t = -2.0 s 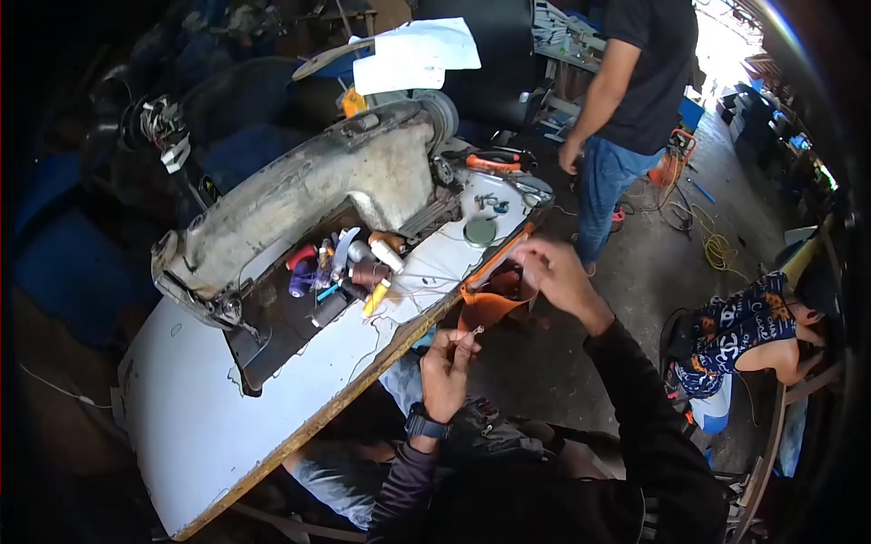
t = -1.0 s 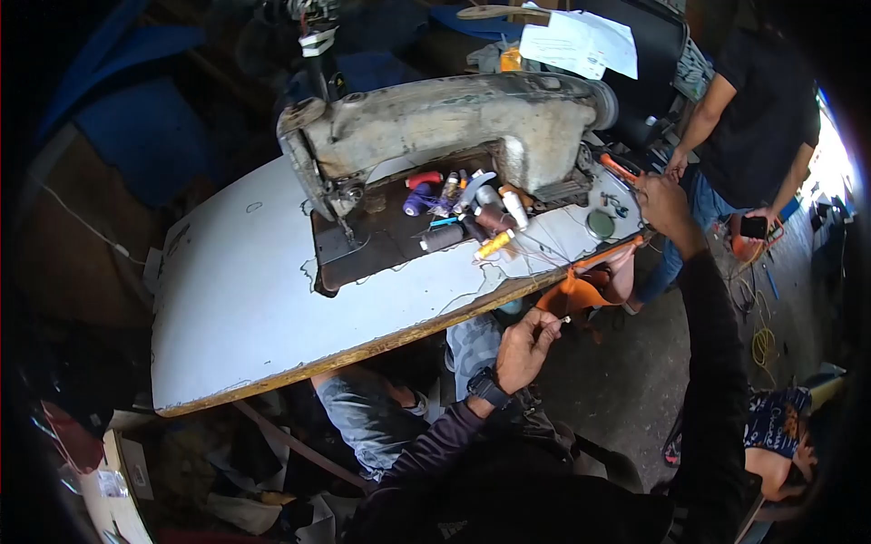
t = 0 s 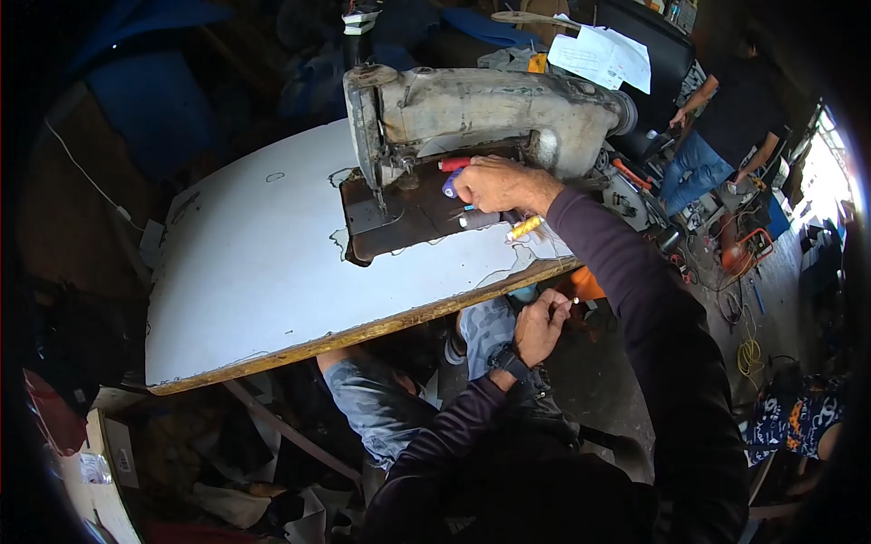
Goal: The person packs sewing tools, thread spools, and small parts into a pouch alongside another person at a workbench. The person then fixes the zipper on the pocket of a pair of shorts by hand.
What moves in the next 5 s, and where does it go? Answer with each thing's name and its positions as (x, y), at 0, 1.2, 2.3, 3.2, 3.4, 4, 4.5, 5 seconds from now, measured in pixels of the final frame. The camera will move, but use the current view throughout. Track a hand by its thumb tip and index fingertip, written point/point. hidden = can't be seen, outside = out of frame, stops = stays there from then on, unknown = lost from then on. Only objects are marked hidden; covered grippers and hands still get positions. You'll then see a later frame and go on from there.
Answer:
blue thread snips: (470, 207) (516, 200) (561, 294) (411, 237) stops
small yellow-orange screwdriver: hidden hidden hidden hidden hidden (512, 146) (538, 186) (535, 234)
small metal zipper slider: (574, 301) (559, 312) (486, 300) (319, 279) stops
left hand: (565, 304)/(562, 305) (560, 308)/(551, 315) (475, 310)/(478, 305) (510, 266)/(501, 209) (521, 222)/(488, 175) (510, 151)/(508, 146) (532, 187)/(526, 197) (523, 230)/(528, 219)
right hand: (481, 202)/(473, 201) (534, 208)/(531, 194) (576, 308)/(578, 295) (572, 227)/(572, 218) (576, 229)/(577, 217) (546, 286)/(548, 278) (554, 289)/(556, 280) (564, 292)/(562, 284)

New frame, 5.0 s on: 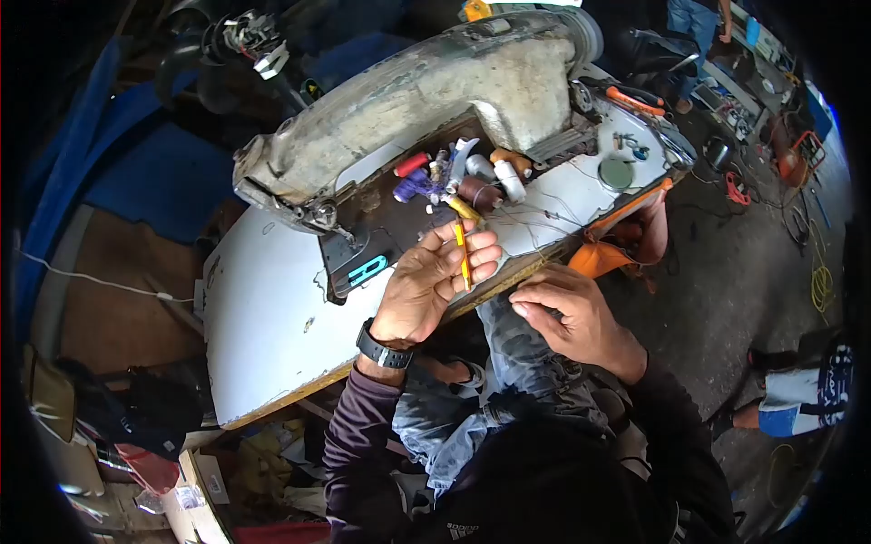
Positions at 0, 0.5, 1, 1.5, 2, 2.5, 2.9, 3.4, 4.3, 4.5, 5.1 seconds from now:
small yellow-orange screwdriver: (463, 254) (536, 270) (561, 247) (598, 226) (649, 151) (637, 141) stops
white thread spool: (509, 180) (509, 180) (509, 180) (510, 167) (537, 187) (568, 213) (619, 198) hidden hidden hidden hidden
bunch of colored thread spools: (449, 184) (449, 184) (458, 175) (466, 174) (463, 174) (458, 183) (462, 184) (466, 188) (472, 198) (467, 198) (487, 202)
left hand: (456, 247)/(470, 225) (541, 283)/(540, 267) (523, 210)/(468, 150) (485, 181)/(481, 152) (493, 186)/(489, 162) (480, 218)/(454, 178) (492, 236)/(470, 172) (481, 230)/(443, 162) (458, 143)/(449, 140) (453, 153)/(453, 158) (473, 178)/(479, 163)
right hand: (524, 309)/(520, 299) (543, 301)/(546, 288) (566, 270)/(565, 259) (599, 249)/(594, 242) (656, 168)/(662, 168) (563, 218)/(564, 189) (616, 211)/(620, 187) (573, 224)/(581, 202) (479, 241)/(509, 156) (466, 255)/(482, 174) (485, 247)/(515, 159)

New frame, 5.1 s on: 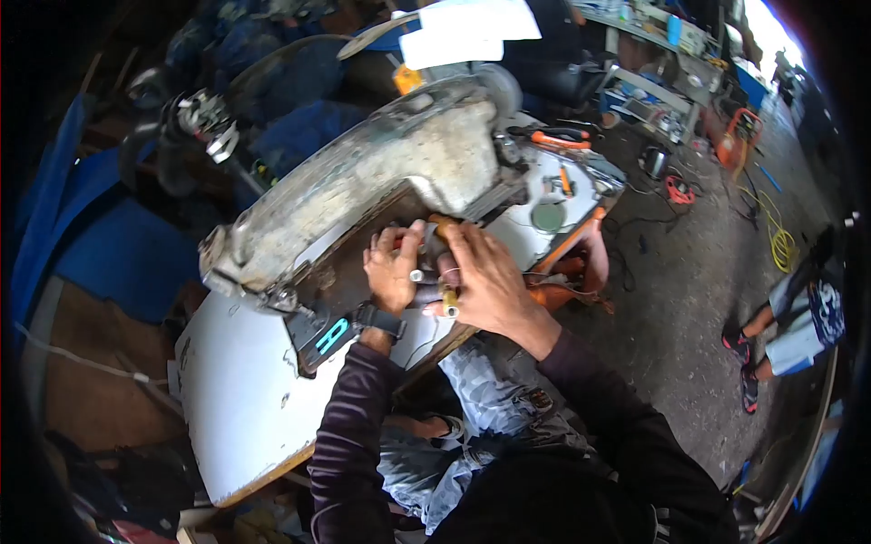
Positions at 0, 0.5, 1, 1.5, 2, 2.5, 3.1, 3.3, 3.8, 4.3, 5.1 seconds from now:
bunch of colored thread spools: (433, 265) (424, 263) (425, 262) (428, 261) (439, 259) (447, 246) (451, 222) (471, 221) (617, 248) (606, 270) (573, 277)
left hand: (416, 246)/(420, 231) (425, 223)/(417, 218) (410, 224)/(408, 225) (416, 222)/(419, 225) (422, 222)/(423, 222) (438, 203)/(437, 206) (440, 179)/(448, 194) (454, 172)/(464, 194) (603, 200)/(606, 223) (579, 244)/(599, 243) (539, 274)/(560, 254)
right hand: (435, 309)/(450, 225) (426, 301)/(452, 225) (426, 295)/(434, 224) (436, 291)/(437, 224) (447, 284)/(442, 223) (437, 283)/(455, 206) (429, 258)/(444, 204) (447, 259)/(456, 209) (603, 272)/(601, 242) (612, 308)/(601, 257) (576, 255)/(571, 248)

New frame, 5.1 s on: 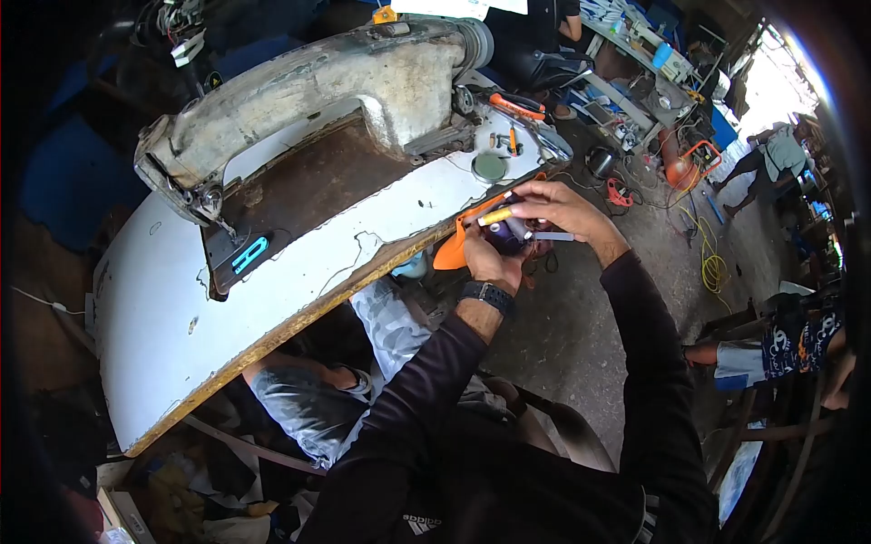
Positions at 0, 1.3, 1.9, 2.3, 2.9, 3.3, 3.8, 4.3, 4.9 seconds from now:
orange zippered pouch: (474, 237) (474, 237) (474, 237) (474, 237) (483, 234) (483, 232) (481, 232) (478, 228) (490, 228)
left hand: (473, 221)/(497, 205) (465, 224)/(490, 210) (466, 225)/(491, 218) (475, 222)/(506, 223) (495, 250)/(497, 264) (497, 253)/(502, 259) (496, 256)/(489, 253) (495, 254)/(480, 261) (500, 266)/(491, 264)
right hand: (515, 206)/(509, 201) (538, 252)/(521, 247) (555, 263)/(535, 254) (505, 240)/(521, 203) (519, 225)/(527, 209) (520, 223)/(526, 204) (516, 229)/(524, 207) (512, 231)/(519, 207) (517, 227)/(522, 196)

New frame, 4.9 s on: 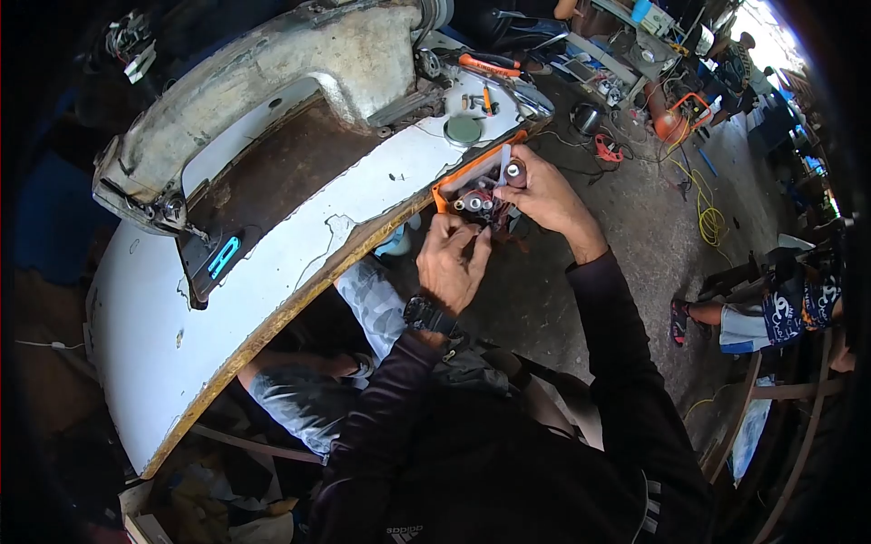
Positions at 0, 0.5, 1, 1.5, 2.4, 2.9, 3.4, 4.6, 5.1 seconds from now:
left hand: (485, 235)/(475, 234) (435, 237)/(446, 249) (460, 236)/(466, 225) (485, 229)/(481, 214) (475, 228)/(464, 224) (467, 220)/(470, 223) (458, 228)/(465, 236) (446, 226)/(456, 225) (433, 222)/(450, 224)
right hand: (500, 191)/(502, 157) (502, 203)/(503, 173) (516, 188)/(522, 162) (516, 198)/(517, 187) (491, 202)/(496, 212) (494, 205)/(491, 212) (488, 216)/(485, 225) (475, 227)/(470, 216) (469, 228)/(454, 215)

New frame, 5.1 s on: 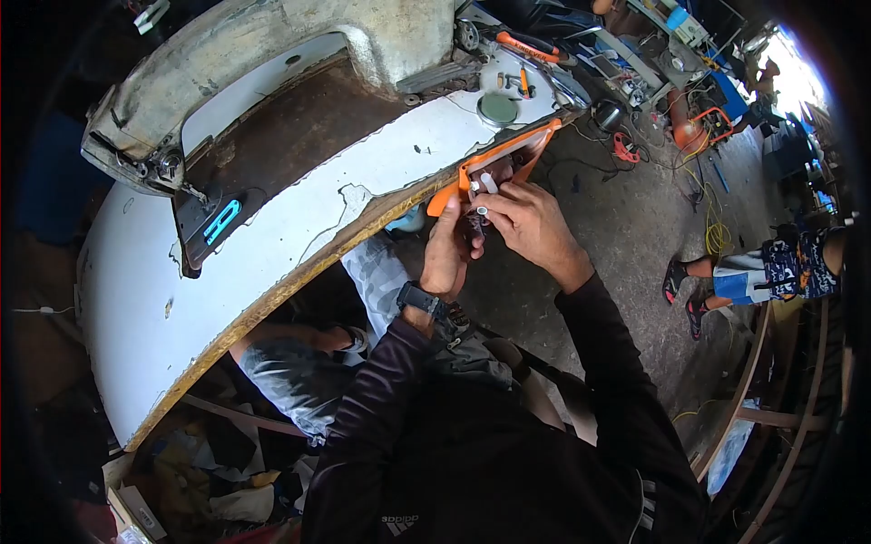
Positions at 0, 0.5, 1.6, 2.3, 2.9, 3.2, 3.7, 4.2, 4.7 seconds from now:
blue thread snips: (220, 222) (220, 222) (220, 222) (373, 224) (519, 238) (505, 223) (494, 222) hidden hidden
orange zippered pouch: (487, 174) (498, 171) (472, 191) (498, 171) (494, 178) stops
left hand: (455, 202)/(473, 207) (476, 215)/(479, 219) (477, 218)/(477, 220) (471, 210)/(474, 215) (471, 218)/(469, 222) (470, 219)/(472, 220) (468, 219)/(471, 219) (474, 228)/(470, 224) (479, 228)/(474, 222)
right hand: (493, 213)/(480, 198) (493, 208)/(493, 195) (463, 124)/(460, 118) (228, 247)/(221, 232) (517, 244)/(519, 229) (507, 232)/(510, 216) (509, 222)/(506, 207) stops

